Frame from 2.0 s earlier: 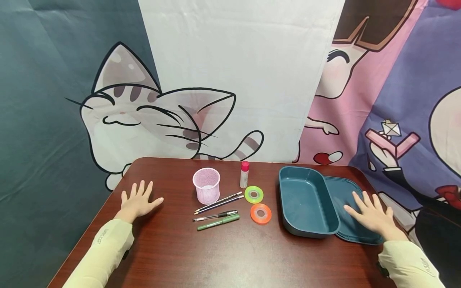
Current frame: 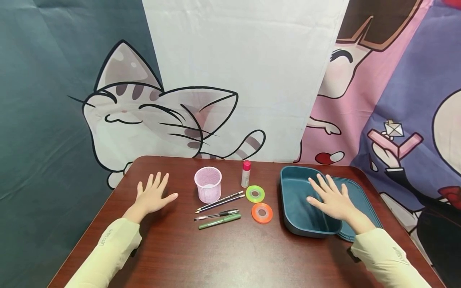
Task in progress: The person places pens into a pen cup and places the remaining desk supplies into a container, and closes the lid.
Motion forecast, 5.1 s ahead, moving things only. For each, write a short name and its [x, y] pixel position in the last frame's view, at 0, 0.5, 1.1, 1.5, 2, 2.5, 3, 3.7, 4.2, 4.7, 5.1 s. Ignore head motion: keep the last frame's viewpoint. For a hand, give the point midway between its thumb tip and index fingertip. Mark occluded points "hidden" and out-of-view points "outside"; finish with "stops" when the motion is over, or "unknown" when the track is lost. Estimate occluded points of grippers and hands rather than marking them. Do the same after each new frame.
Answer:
black pencil: [220, 201] [220, 201] [220, 201] [220, 201] [220, 201] [220, 201] [219, 200] [219, 202] [220, 204] [226, 196] [238, 178]
left hand: [170, 184] [185, 181] [196, 181] [199, 179] stops
right hand: [310, 189] [289, 186] [269, 190] [255, 191] [244, 192] [238, 191] [236, 193] [237, 199] [239, 199] [248, 190] [255, 172]

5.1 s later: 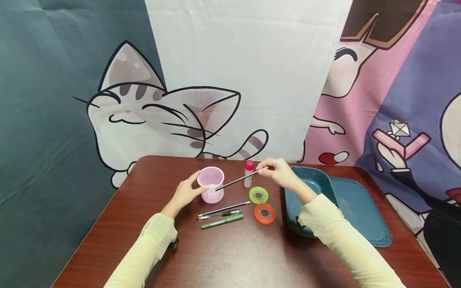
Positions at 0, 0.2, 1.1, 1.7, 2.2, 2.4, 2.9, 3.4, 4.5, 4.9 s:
black pencil: [240, 178] [241, 168] [227, 168] [222, 175] [220, 178] [220, 178] [216, 174] stops
right hand: [257, 172] [259, 162] [238, 155] [230, 164] [227, 168] [229, 168] [233, 179] [237, 194] [242, 208] [242, 207]

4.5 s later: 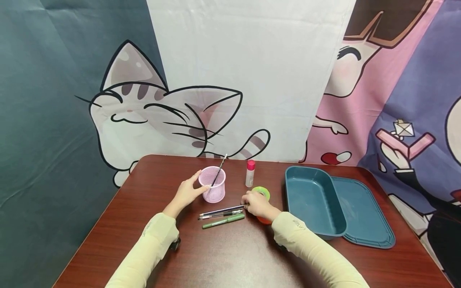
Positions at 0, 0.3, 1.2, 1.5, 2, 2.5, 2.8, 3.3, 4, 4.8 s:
blue pencil: [225, 210] [225, 209] [228, 200] [229, 189] [231, 165] [232, 157] [232, 164] [228, 171] [224, 175] [222, 177]
right hand: [244, 207] [244, 207] [248, 195] [251, 187] [257, 167] [254, 158] [250, 158] [240, 161] [232, 165] [230, 168]

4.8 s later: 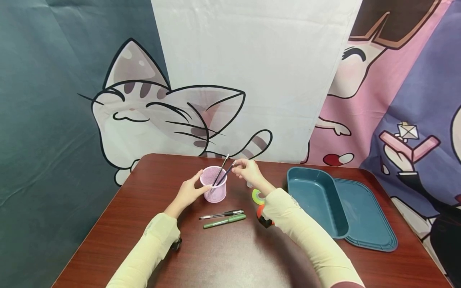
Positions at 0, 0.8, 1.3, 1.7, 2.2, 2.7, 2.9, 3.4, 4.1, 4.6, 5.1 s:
clear pen with black cap: [222, 214] [222, 214] [222, 214] [222, 214] [221, 214] [221, 214] [221, 213] [222, 210] [230, 203] [234, 194] [235, 179]
right hand: [232, 168] [233, 184] [233, 199] [235, 208] [236, 213] [237, 213] [237, 212] [237, 210] [245, 201] [250, 188] [252, 173]

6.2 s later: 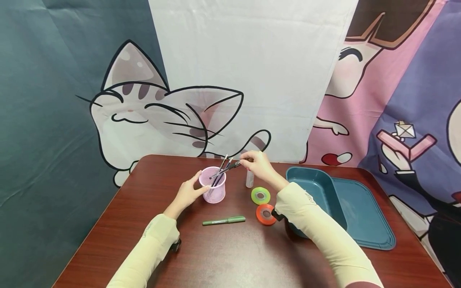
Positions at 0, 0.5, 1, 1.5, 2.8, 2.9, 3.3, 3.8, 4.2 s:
clear pen with black cap: [227, 170] [223, 174] [221, 180] stops
right hand: [239, 161] [232, 165] [226, 169] [226, 170] [233, 200] [233, 204] [235, 218] [238, 222] [238, 221]

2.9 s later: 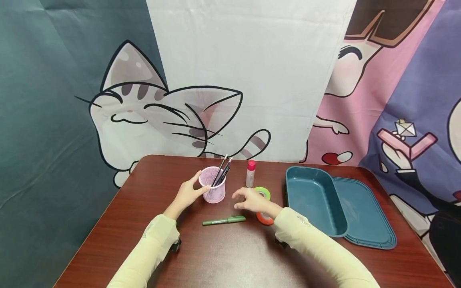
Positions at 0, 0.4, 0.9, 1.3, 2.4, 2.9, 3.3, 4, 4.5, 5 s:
green pen: [224, 221] [224, 221] [224, 221] [224, 219] [232, 191] [231, 173] [227, 170] [220, 176] [219, 179] [220, 181]
right hand: [233, 204] [235, 218] [238, 222] [238, 221] [244, 185] [243, 168] [236, 162] [223, 167] [219, 172] [223, 172]

